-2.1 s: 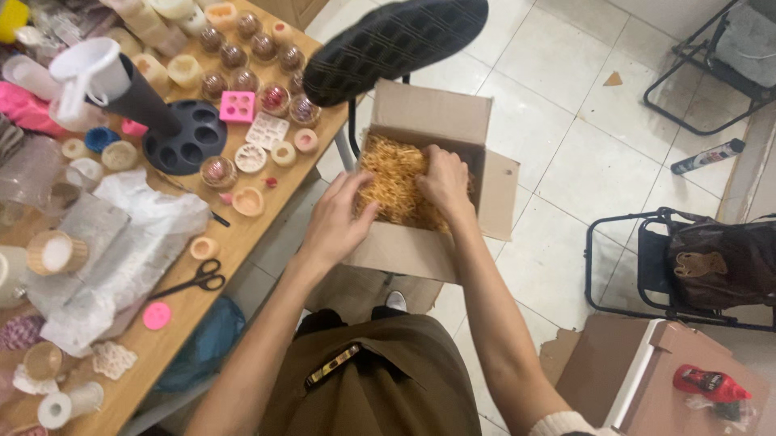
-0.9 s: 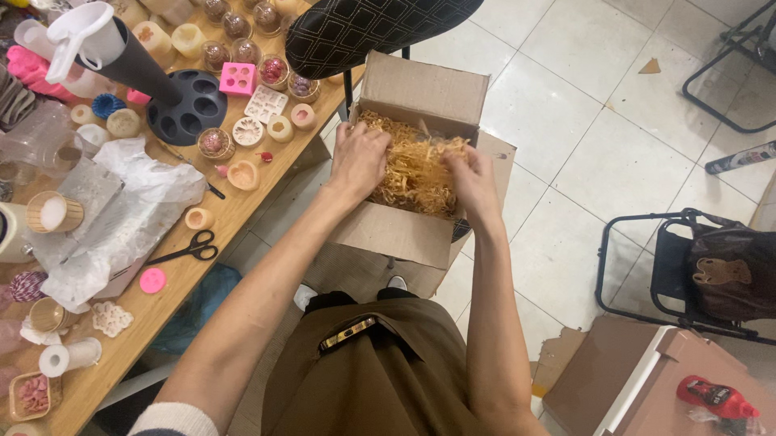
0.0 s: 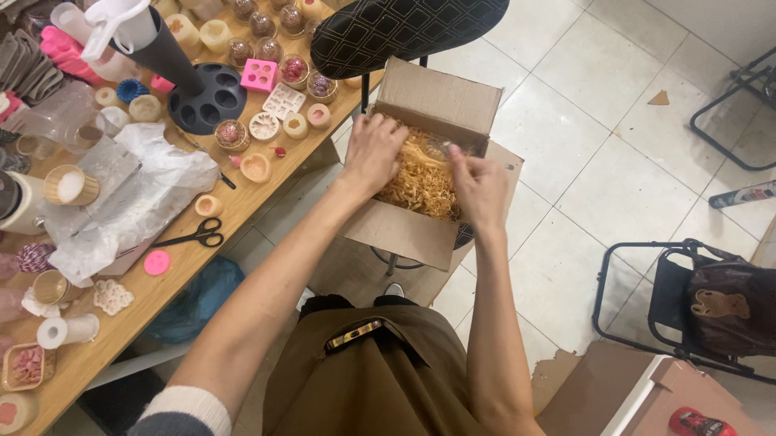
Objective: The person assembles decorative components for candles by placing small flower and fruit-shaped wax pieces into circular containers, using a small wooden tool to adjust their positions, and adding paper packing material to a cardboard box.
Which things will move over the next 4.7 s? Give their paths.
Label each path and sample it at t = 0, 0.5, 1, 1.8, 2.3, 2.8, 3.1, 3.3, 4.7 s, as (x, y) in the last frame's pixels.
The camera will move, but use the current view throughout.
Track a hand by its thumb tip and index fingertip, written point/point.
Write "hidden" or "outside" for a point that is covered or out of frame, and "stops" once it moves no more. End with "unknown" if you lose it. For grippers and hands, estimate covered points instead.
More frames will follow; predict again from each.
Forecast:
clump of shredded orange paper: (492, 137) (493, 140) hidden hidden hidden hidden (108, 190) (117, 191) (106, 182)
left hand: (396, 155)/(401, 140) (395, 182)/(405, 142) (365, 146)/(396, 131) (259, 209)/(286, 172) (111, 237)/(129, 260) (32, 185)/(41, 175) (68, 195)/(63, 183) (75, 199)/(72, 189) (97, 226)/(73, 183)
right hand: (452, 152)/(444, 181) (479, 141)/(482, 155) (370, 206)/(372, 157) (242, 245)/(226, 202) (105, 237)/(100, 208) (91, 184)/(89, 175) (88, 185)/(79, 179) (112, 193)/(107, 188) (115, 207)/(81, 191)

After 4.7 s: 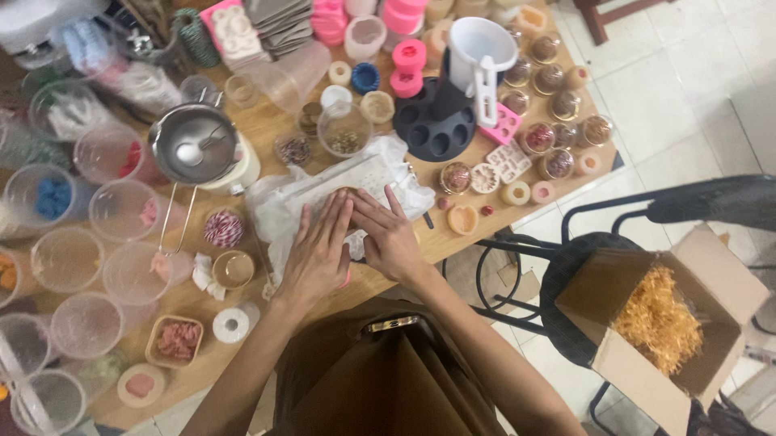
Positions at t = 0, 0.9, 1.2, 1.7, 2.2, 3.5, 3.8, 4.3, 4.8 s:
clump of shredded orange paper: (348, 195) (336, 201) (330, 202) (356, 202) stops
round pale peach silicone mold: (543, 193) (543, 193) (543, 193) (543, 193) (543, 193) (543, 193) (550, 186) (565, 188) (461, 230)
left hand: (342, 251)/(348, 202) (350, 245)/(358, 203) (344, 244)/(347, 202) (362, 248)/(354, 202) (287, 300)/(267, 279) (467, 286)/(466, 273) (478, 282)/(479, 270) (502, 240)/(493, 220) (465, 243)/(444, 216)
right hand: (370, 239)/(346, 210) (396, 240)/(380, 218) (396, 239)/(381, 218) (398, 240)/(380, 217) (403, 262)/(382, 249) (530, 235)/(546, 213) (542, 195)/(578, 181) (559, 189)/(583, 178) (466, 245)/(468, 212)

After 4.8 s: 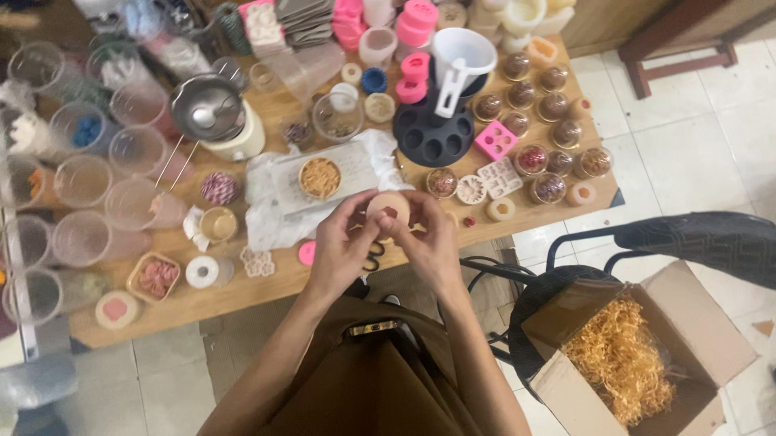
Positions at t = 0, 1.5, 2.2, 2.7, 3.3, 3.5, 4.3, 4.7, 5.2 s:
round pale peach silicone mold: (388, 208) (361, 206) (358, 192) (441, 160) (421, 234) (424, 226) (415, 233) stops
small pink wax flower candle: (389, 213) (358, 216) (349, 204) (343, 197) (280, 239) (230, 280) outside outside outside
yellow utility knife: outside outside outside outside outside outside outside outside (7, 275)
left hand: (382, 216)/(375, 192) (334, 200)/(355, 194) (341, 177)/(366, 183) (336, 172)/(361, 179) (253, 227)/(282, 217) (204, 278)/(231, 257) outside outside outside
right hand: (380, 218)/(397, 193) (381, 201)/(376, 201) (342, 213)/(342, 190) (441, 163)/(455, 145) (426, 231)/(421, 218) (428, 223)/(428, 211) (193, 272)/(202, 269) outside outside/(5, 232)

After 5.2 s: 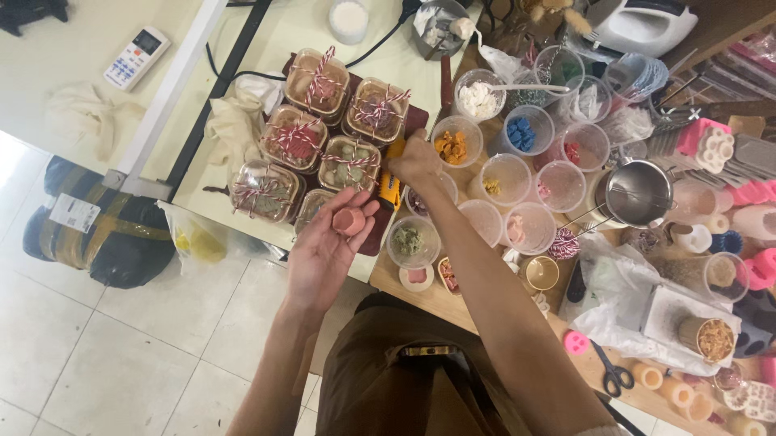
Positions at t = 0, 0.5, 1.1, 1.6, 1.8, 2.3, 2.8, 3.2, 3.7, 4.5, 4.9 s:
small pink wax flower candle: (348, 222) (404, 183) (478, 208) (475, 212) (473, 213) (469, 211) (470, 210) (469, 210) stops
yellow utility knife: (392, 173) (475, 175) (518, 256) (505, 256) (507, 257) (502, 257) (502, 251) (500, 253) (495, 252) stops
left hand: (324, 210)/(352, 190) (386, 182)/(403, 152) (467, 206)/(473, 193) (473, 213)/(475, 200) (472, 212)/(474, 198) (470, 211)/(472, 196) (469, 212)/(470, 198) (467, 210)/(470, 196) (468, 209)/(470, 194) (453, 189)/(466, 200) (455, 193)/(467, 207)
right hand: (388, 162)/(420, 143) (495, 171)/(472, 163) (511, 265)/(526, 234) (502, 267)/(514, 238) (502, 269)/(515, 240) (498, 268)/(510, 238) (499, 260)/(511, 232) (496, 262)/(509, 235) (492, 263)/(505, 234) (493, 264)/(505, 234) (488, 259)/(500, 230)

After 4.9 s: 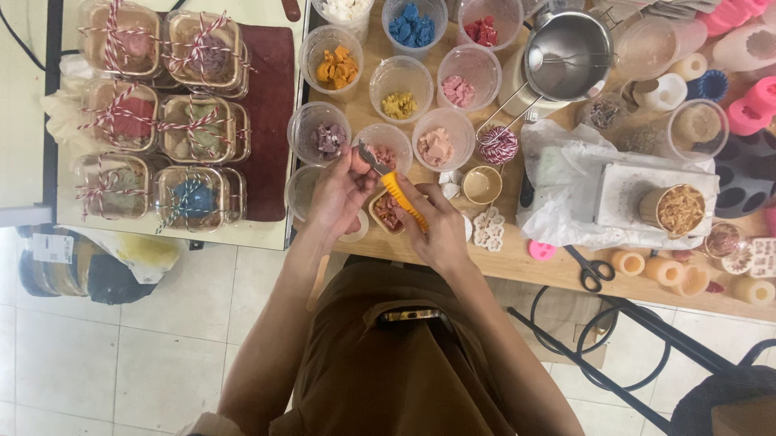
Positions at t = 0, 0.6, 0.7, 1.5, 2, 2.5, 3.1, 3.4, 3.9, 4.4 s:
small pink wax flower candle: (360, 160) (357, 158) (358, 160) (353, 157) (355, 153) (359, 153) (428, 179) (493, 192) (652, 198) (691, 225)
yellow utility knife: (401, 197) (396, 198) (398, 197) (417, 188) (420, 190) (485, 224) (503, 205) (524, 226) stops
left hand: (343, 148)/(363, 159) (342, 146)/(360, 156) (341, 148)/(362, 155) (335, 148)/(356, 149) (341, 149)/(357, 148) (346, 149)/(360, 139) (430, 190)/(432, 164) (494, 206)/(497, 178) (653, 214)/(647, 183) (696, 240)/(696, 201)
right hand: (400, 212)/(400, 176) (394, 214)/(396, 177) (397, 211)/(398, 176) (417, 204)/(423, 174) (420, 206)/(427, 178) (480, 240)/(489, 216) (486, 230)/(510, 213) (536, 262)/(537, 254) (728, 232)/(720, 249) (684, 182)/(682, 181)

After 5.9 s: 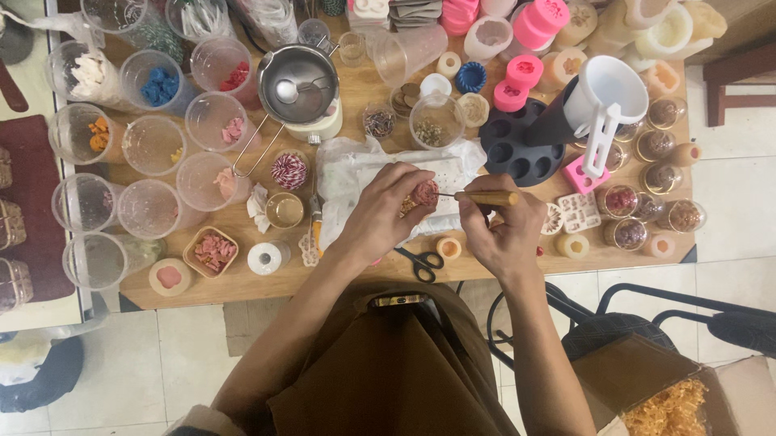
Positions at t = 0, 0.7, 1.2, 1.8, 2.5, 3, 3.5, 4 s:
small pink wax flower candle: (424, 194) (425, 197) (425, 193) (425, 194) (442, 193) (452, 199) (434, 206) (435, 205)
wooden-handled awl: (487, 197) (464, 199) (453, 200) (454, 190) (509, 187) (512, 190) (512, 208) (489, 209)
left hand: (432, 210)/(431, 174) (427, 215)/(430, 185) (428, 213)/(428, 185) (428, 213)/(429, 186) (454, 209)/(445, 175) (465, 216)/(454, 184) (446, 218)/(446, 188) (443, 216)/(449, 186)
right hand: (466, 194)/(475, 189) (443, 205)/(453, 198) (437, 205)/(442, 199) (431, 198)/(446, 199) (495, 181)/(486, 192) (506, 184)/(498, 195) (493, 198)/(493, 202) (465, 198)/(475, 205)

